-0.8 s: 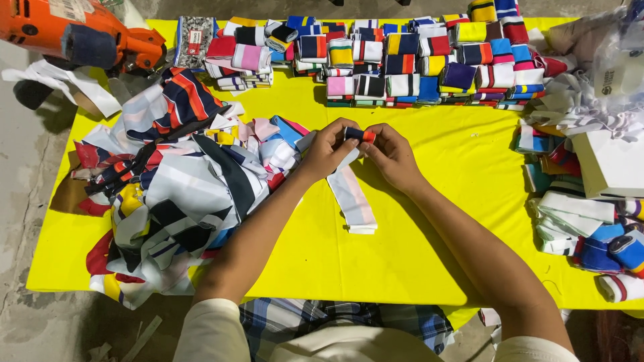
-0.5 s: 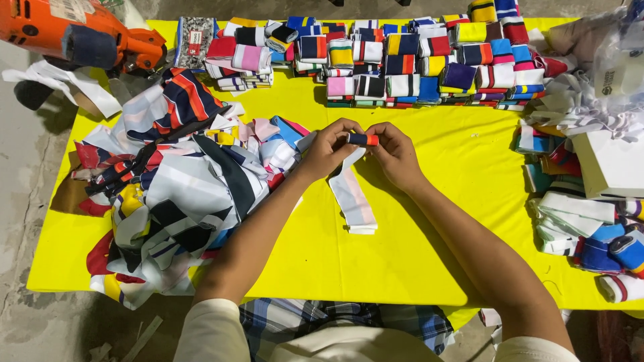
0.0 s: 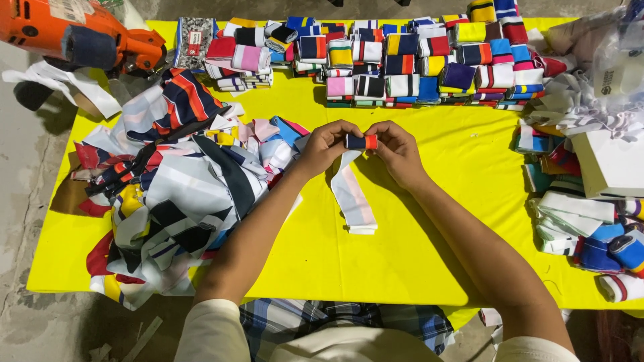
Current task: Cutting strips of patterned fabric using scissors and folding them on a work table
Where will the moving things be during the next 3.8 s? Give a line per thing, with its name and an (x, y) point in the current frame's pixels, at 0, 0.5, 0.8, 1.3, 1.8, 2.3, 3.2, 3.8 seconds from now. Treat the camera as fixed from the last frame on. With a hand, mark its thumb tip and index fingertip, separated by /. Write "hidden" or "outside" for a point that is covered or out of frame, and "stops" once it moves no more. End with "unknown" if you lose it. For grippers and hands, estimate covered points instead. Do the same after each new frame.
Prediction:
right hand: (370, 142)/(368, 133) (373, 140)/(365, 136) (367, 143)/(366, 134) (365, 144)/(360, 139) (363, 148)/(357, 129) (359, 147)/(353, 141) (368, 139)/(361, 136) (372, 137)/(364, 141)

